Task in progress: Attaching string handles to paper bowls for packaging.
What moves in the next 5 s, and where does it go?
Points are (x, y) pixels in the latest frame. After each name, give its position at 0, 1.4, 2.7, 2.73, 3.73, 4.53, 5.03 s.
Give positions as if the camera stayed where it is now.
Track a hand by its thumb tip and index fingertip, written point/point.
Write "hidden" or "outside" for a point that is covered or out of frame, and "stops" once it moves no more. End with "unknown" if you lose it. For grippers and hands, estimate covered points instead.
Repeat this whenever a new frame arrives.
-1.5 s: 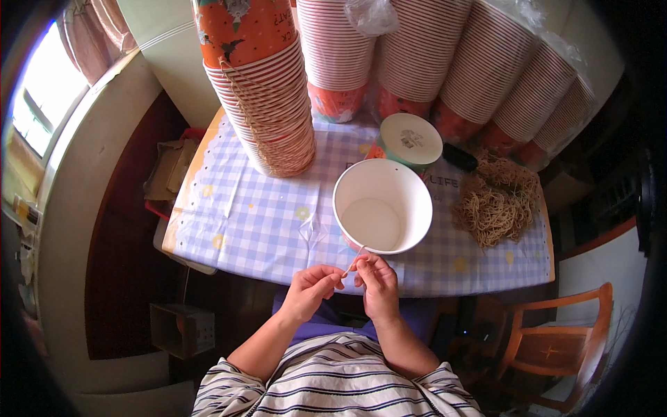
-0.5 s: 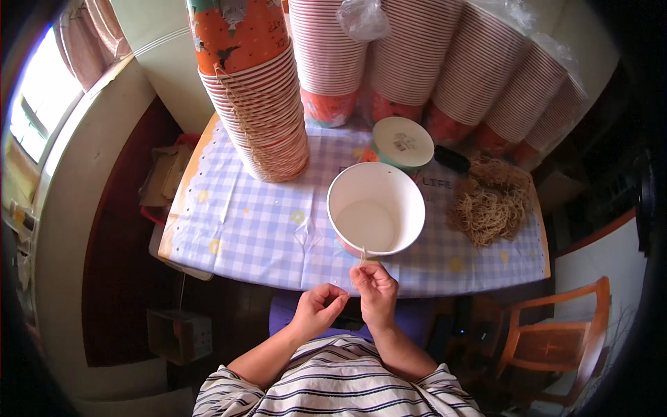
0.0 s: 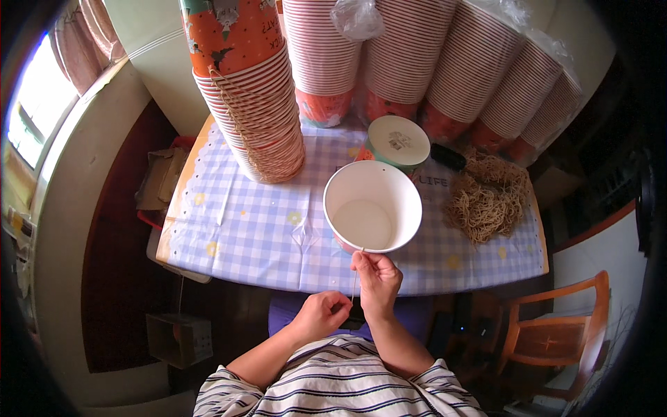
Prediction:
orange paper bowl with white interior: (372, 208) (370, 207) (394, 204) (393, 205) (390, 201) stops
piece of tan twine: (354, 284) (358, 283) (410, 252) (410, 252) (354, 227) (356, 226) (405, 251)
left hand: (348, 308)/(347, 306) (352, 314)/(354, 312) (341, 290)/(339, 283) (340, 284)/(338, 275) (427, 237)/(416, 233) (424, 239)/(412, 236) (405, 247)/(404, 225)
right hand: (358, 255)/(356, 254) (361, 249)/(354, 253) (426, 251)/(432, 241) (427, 251)/(433, 242) (411, 242)/(412, 237) (410, 243)/(410, 238) (419, 241)/(421, 232)

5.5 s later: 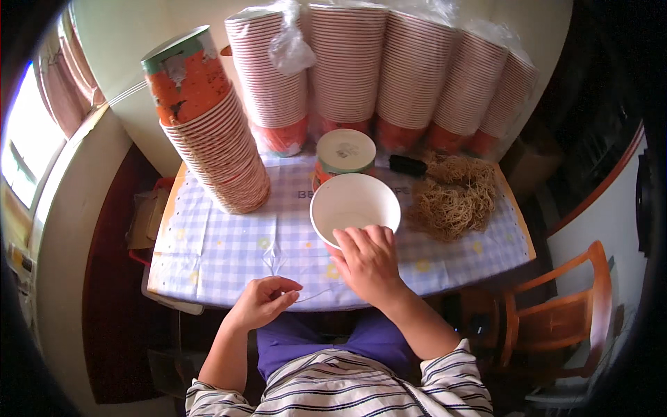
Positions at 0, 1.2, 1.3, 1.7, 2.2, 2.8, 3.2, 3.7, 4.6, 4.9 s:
piece of tan twine: (311, 297) (325, 297) (326, 297) (341, 299) (343, 303) (341, 301) (341, 307) (341, 309) (384, 298) (417, 247)
left hand: (296, 294)/(297, 290) (312, 283)/(335, 297) (307, 284)/(329, 286) (319, 296)/(336, 300) (334, 299)/(341, 309) (334, 297)/(343, 304) (337, 306)/(342, 307) (336, 309)/(338, 312) (375, 307)/(372, 303) (359, 304)/(359, 297)
right hand: (338, 256)/(339, 235) (330, 311)/(329, 304) (337, 305)/(339, 304) (349, 301)/(349, 299) (352, 312)/(344, 286) (345, 306)/(346, 297) (346, 306)/(345, 300) (348, 309)/(346, 305) (387, 301)/(386, 297) (439, 241)/(444, 244)

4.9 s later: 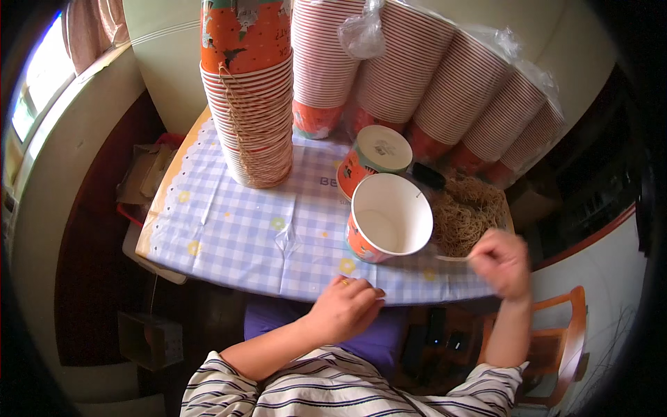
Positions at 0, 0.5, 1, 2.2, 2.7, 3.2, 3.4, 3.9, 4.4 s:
piece of tan twine: (452, 259) (376, 228) (365, 233) (375, 234) (366, 245) (355, 240) (354, 231) (358, 243) (358, 246)
left hand: (379, 304)/(381, 297) (349, 253)/(348, 249) (356, 244)/(353, 238) (349, 262)/(348, 267) (348, 240)/(353, 245) (358, 249)/(361, 245) (354, 249)/(355, 244) (350, 252)/(353, 249) (352, 256)/(353, 253)
right hand: (473, 257)/(477, 261) (381, 227)/(383, 228) (375, 231)/(375, 232) (389, 239)/(378, 228) (383, 249)/(377, 237) (357, 236)/(351, 233) (360, 228)/(354, 219) (371, 251)/(363, 239) (369, 252)/(364, 242)

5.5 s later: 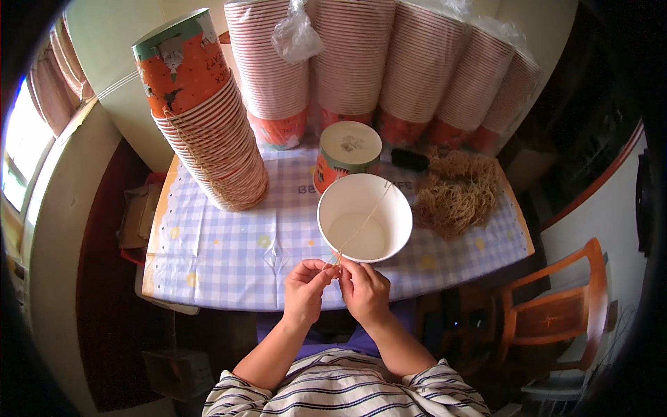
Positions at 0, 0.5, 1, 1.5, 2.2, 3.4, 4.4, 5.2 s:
orange paper bowl with white interior: (364, 219) (355, 214) stops
piece of tan twine: (360, 229) (346, 227) (341, 223) (345, 226) (348, 225) (342, 223) (341, 223) (336, 223)
left hand: (329, 270)/(326, 267) (327, 269)/(324, 266) (329, 269)/(323, 265) (330, 271)/(328, 266) (327, 268)/(328, 267) (325, 264)/(327, 263) (325, 262)/(330, 263) (318, 255)/(322, 255)
right hand: (342, 270)/(344, 262) (342, 269)/(339, 263) (340, 265)/(336, 264) (341, 262)/(336, 265) (344, 260)/(337, 262) (342, 259)/(335, 259) (342, 258)/(339, 256) (345, 254)/(341, 251)

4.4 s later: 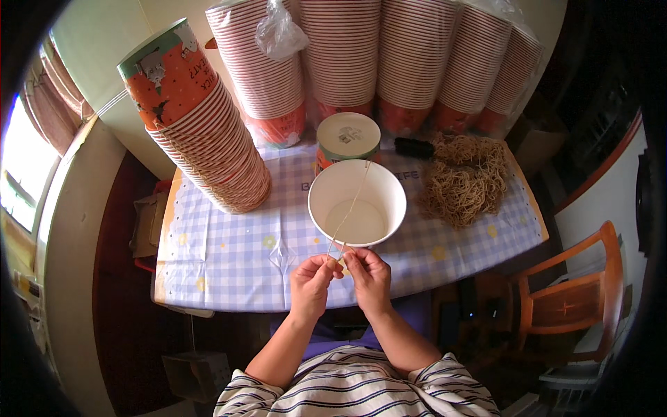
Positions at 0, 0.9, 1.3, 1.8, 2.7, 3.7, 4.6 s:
piece of tan twine: (344, 219) (339, 219) (335, 219) (338, 216) (344, 214) (331, 218) (332, 216)
left hand: (330, 260)/(335, 261) (323, 253)/(326, 253) (331, 251)/(334, 251) (339, 251)/(338, 249) (338, 248)/(336, 250) (347, 254)/(348, 244) (349, 261)/(350, 258)
right hand: (347, 255)/(344, 253) (350, 251)/(346, 248) (348, 253)/(346, 248) (343, 251)/(343, 247) (355, 238)/(352, 238) (359, 241)/(357, 241) (361, 240)/(357, 238)

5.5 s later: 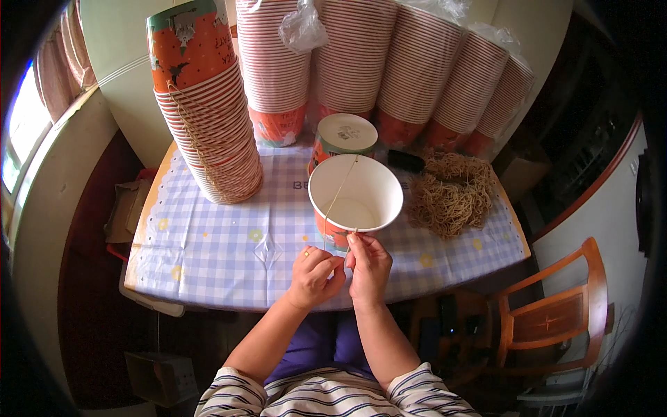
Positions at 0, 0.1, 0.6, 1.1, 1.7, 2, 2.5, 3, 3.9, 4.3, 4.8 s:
orange paper bowl with white interior: (355, 199) (355, 199) (355, 199) (355, 199) (352, 201) (350, 206) (354, 186) (351, 197) (359, 201) (349, 219) (347, 218)
piece of tan twine: (327, 213) (327, 213) (327, 213) (323, 214) (307, 214) (305, 215) (313, 206) (322, 212) (338, 222) (339, 238) (340, 254)
left hand: (336, 265)/(341, 262) (336, 265)/(340, 262) (335, 265)/(339, 263) (323, 263)/(319, 243) (309, 191)/(308, 182) (311, 186)/(311, 178) (306, 224)/(305, 219) (346, 241)/(332, 205) (328, 223)/(333, 213) (335, 242)/(334, 235) (332, 257)/(335, 250)
right hand: (353, 234)/(347, 236) (353, 234)/(347, 236) (353, 234)/(349, 235) (386, 239)/(380, 242) (391, 211)/(380, 213) (394, 214)/(382, 211) (396, 219)/(395, 212) (388, 221)/(389, 214) (394, 218)/(378, 213) (378, 257)/(388, 248) (341, 265)/(349, 263)

